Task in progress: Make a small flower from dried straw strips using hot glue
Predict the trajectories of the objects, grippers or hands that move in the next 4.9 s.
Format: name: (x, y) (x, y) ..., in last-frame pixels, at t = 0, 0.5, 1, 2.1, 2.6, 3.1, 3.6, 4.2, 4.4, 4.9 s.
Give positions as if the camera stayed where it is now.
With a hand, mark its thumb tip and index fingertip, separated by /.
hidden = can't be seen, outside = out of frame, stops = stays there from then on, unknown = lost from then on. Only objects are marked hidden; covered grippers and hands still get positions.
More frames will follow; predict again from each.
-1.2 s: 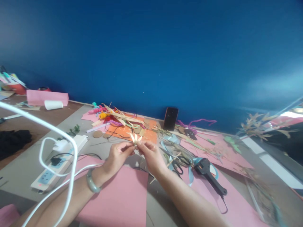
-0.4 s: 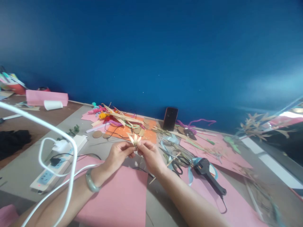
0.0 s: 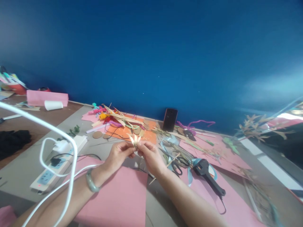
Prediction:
black hot glue gun: (206, 173) (206, 173) hidden (207, 162) (150, 156) stops
right hand: (138, 143)/(137, 147) (138, 145)/(138, 145) (159, 132)/(157, 132) (200, 170)/(202, 175) (152, 160)/(153, 167) (150, 158)/(152, 164) (151, 157)/(154, 165) stops

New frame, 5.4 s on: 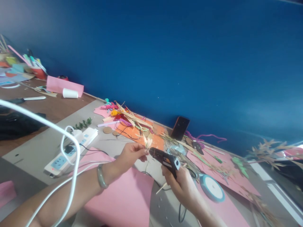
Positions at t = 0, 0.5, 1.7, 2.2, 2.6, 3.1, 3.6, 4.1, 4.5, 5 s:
small dried straw flower: (148, 144) (148, 144) (149, 145) (152, 150) stops
black hot glue gun: (166, 160) (166, 160) (215, 184) (218, 189) stops
left hand: (150, 150)/(148, 154) (151, 150)/(148, 153) (149, 153)/(149, 156) (153, 158)/(151, 161) stops
right hand: (164, 165)/(165, 173) (163, 164)/(166, 175) (217, 192)/(221, 185) (165, 167)/(163, 163) (155, 155)/(155, 160) (154, 156)/(154, 161) (153, 157)/(153, 161) (153, 157)/(153, 161) (154, 156)/(154, 163) (154, 157)/(155, 160)

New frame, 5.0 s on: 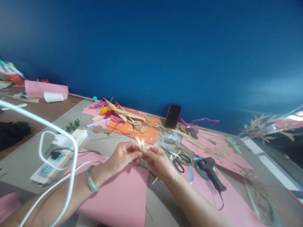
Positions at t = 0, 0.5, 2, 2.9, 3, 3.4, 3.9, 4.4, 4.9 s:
small dried straw flower: (142, 145) (141, 145) (142, 147) (143, 147) (143, 147) (143, 146) (138, 140) (138, 142) (143, 139)
left hand: (144, 153)/(140, 155) (143, 152)/(139, 154) (139, 154)/(141, 155) (139, 154)/(141, 156) (140, 154)/(140, 156) (141, 154)/(140, 156) (141, 148)/(138, 149) (142, 150)/(139, 149) (136, 147)/(140, 145)
right hand: (143, 149)/(145, 153) (144, 150)/(145, 152) (141, 153)/(143, 155) (143, 152)/(144, 155) (143, 152)/(145, 156) (143, 153)/(145, 157) (142, 151)/(145, 146) (141, 152)/(141, 154) (143, 151)/(142, 153)

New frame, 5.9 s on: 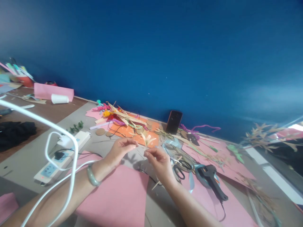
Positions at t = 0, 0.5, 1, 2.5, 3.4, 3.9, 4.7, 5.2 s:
small dried straw flower: (147, 140) (140, 146) (140, 147) (142, 150) (142, 149) (142, 149) (140, 149) (134, 140)
left hand: (136, 145)/(137, 144) (141, 152)/(140, 154) (142, 156)/(140, 156) (145, 158)/(144, 160) (143, 157)/(144, 159) (143, 158)/(144, 156) (144, 157)/(143, 159) (137, 147)/(135, 148)
right hand: (146, 152)/(146, 154) (141, 157)/(140, 160) (143, 158)/(142, 162) (145, 159)/(144, 164) (145, 158)/(144, 161) (145, 157)/(144, 160) (144, 157)/(142, 161) (148, 153)/(143, 153)

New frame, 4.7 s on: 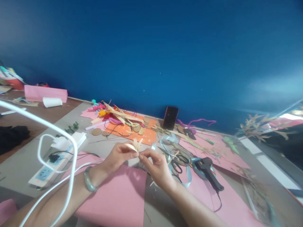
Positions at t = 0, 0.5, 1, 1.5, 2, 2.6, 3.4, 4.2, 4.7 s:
small dried straw flower: (136, 146) (130, 138) (114, 122) (116, 123) (119, 125) (120, 125) (126, 130) (137, 146) (138, 149)
dried straw petal strip: hidden hidden hidden hidden hidden hidden (139, 137) (144, 148) (143, 149)
left hand: (140, 154)/(139, 156) (133, 145)/(131, 146) (118, 126)/(116, 128) (119, 128)/(119, 129) (123, 129)/(122, 132) (125, 130)/(124, 133) (129, 135)/(128, 136) (138, 150)/(136, 153) (138, 154)/(138, 156)
right hand: (140, 154)/(138, 158) (144, 150)/(139, 150) (151, 144)/(152, 148) (157, 140)/(156, 146) (139, 133)/(138, 132) (127, 132)/(131, 133) (140, 139)/(141, 137) (147, 148)/(145, 153) (147, 151)/(144, 155)

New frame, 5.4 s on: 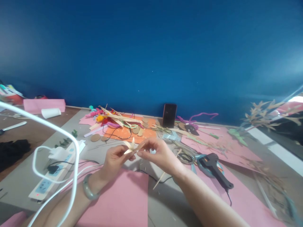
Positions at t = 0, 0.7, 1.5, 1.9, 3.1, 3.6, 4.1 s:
small dried straw flower: (131, 148) (132, 149) (132, 150) (132, 148) (129, 142) (132, 145) (134, 146)
right hand: (138, 152)/(139, 149) (139, 147)/(142, 156) (137, 147)/(137, 156) (135, 146)/(136, 155) (139, 143)/(142, 148) (135, 149)/(136, 154) (138, 147)/(139, 155)

